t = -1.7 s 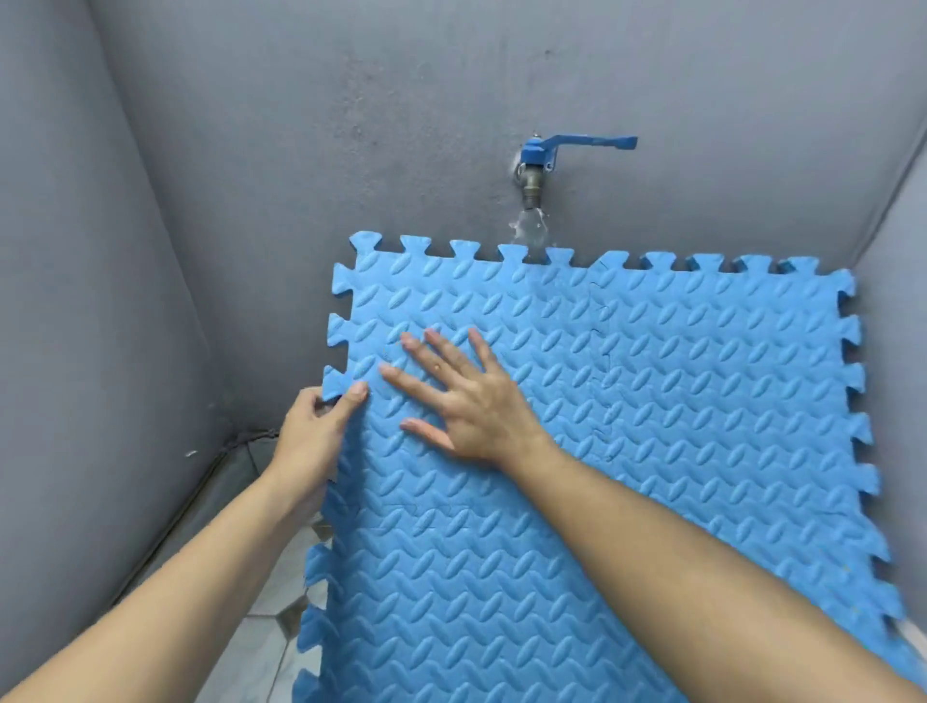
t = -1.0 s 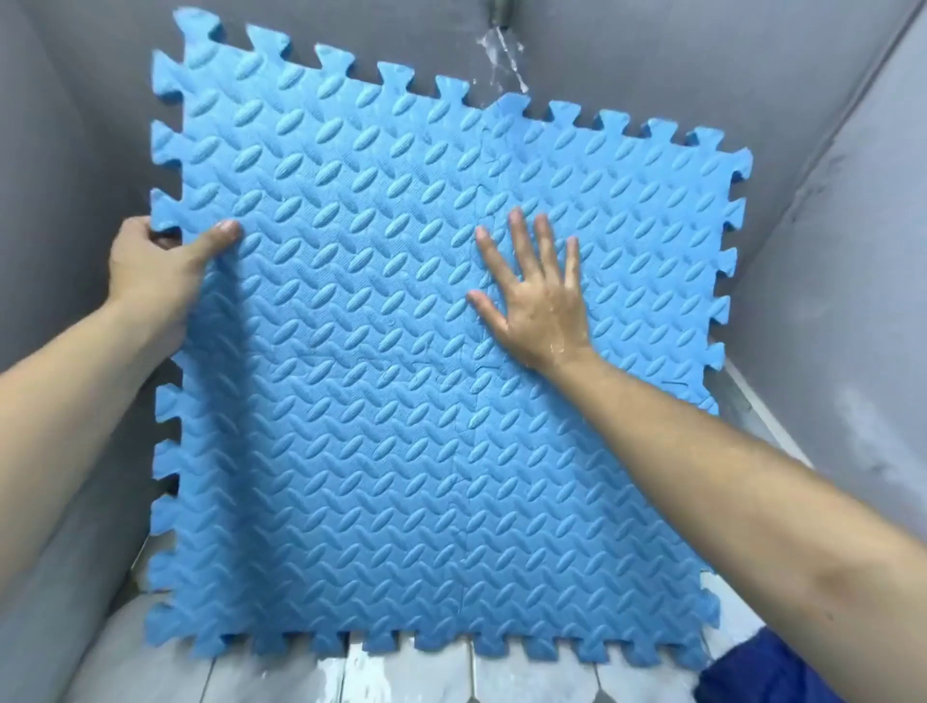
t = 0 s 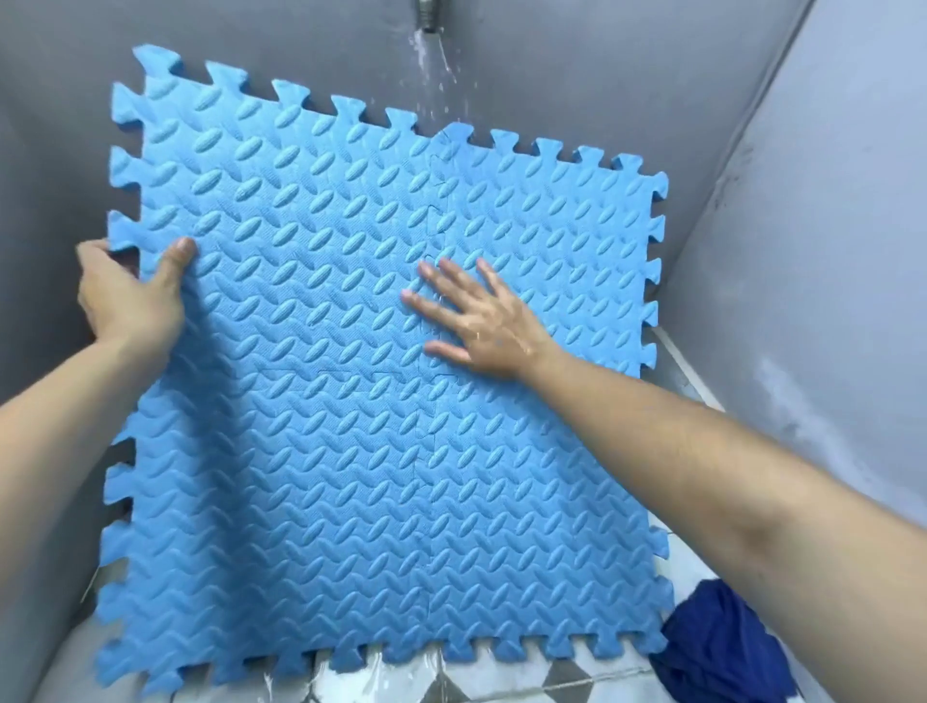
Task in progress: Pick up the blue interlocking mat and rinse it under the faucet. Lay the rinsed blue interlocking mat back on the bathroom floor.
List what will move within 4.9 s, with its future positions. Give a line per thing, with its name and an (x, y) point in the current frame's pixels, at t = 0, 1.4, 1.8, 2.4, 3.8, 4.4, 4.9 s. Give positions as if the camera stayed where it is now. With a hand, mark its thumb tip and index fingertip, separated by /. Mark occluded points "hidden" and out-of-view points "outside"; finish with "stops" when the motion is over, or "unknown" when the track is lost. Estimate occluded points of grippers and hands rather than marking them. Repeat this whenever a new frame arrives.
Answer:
blue interlocking foam mat: (420, 377) (424, 389) (422, 394) (415, 402) (394, 545) (402, 482) (373, 397)
left hand: (188, 233)/(130, 244) (177, 240)/(124, 258) (177, 255)/(106, 267) (210, 531)/(196, 527) outside unknown
right hand: (424, 336)/(409, 281) (451, 78)/outside (610, 436)/(650, 452) (614, 446)/(646, 452) (852, 518)/(827, 495) (785, 428)/(815, 450) outside/(915, 434)

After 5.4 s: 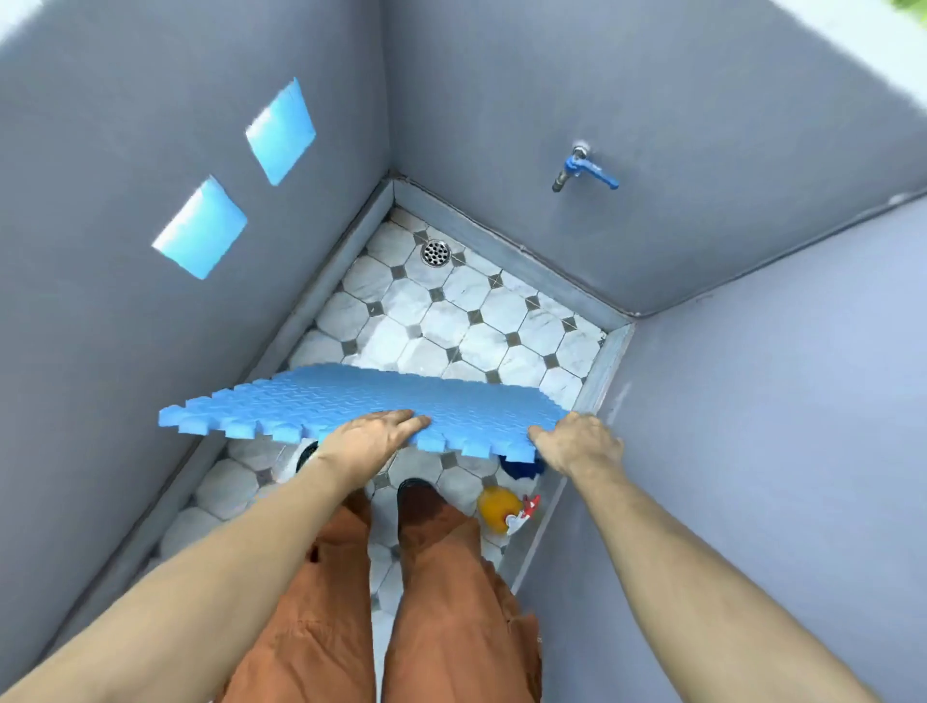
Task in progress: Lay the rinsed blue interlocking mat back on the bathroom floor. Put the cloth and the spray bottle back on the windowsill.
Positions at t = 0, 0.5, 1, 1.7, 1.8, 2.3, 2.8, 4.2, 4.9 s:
blue interlocking foam mat: (398, 403) (159, 585) outside outside outside outside outside hidden hidden
left hand: (384, 435)/(430, 405) (163, 639)/(219, 539) outside outside outside outside outside (372, 453)/(365, 410) (494, 430)/(495, 422)
right hand: (541, 426)/(570, 429) (357, 471)/(405, 431) outside outside outside (120, 698)/outside (139, 671)/(94, 680) (488, 518)/(512, 498) (503, 501)/(533, 503)

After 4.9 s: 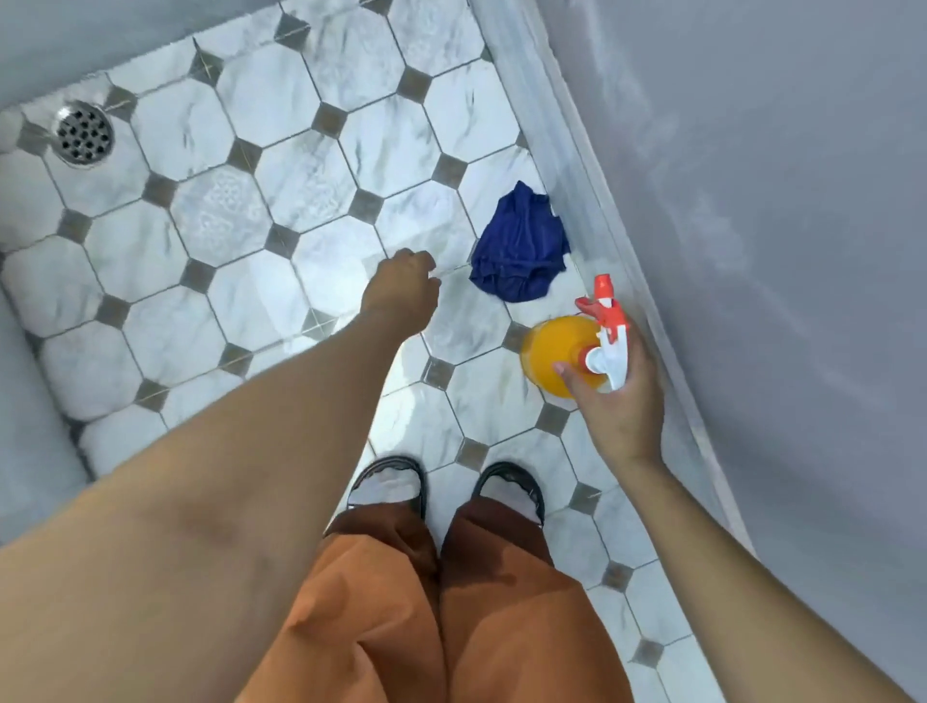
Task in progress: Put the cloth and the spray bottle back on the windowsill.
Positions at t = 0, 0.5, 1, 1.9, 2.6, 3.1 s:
left hand: (434, 276)/(429, 264) (521, 240)/(497, 247) unknown
right hand: (556, 363)/(606, 313) (581, 317)/(580, 324) unknown

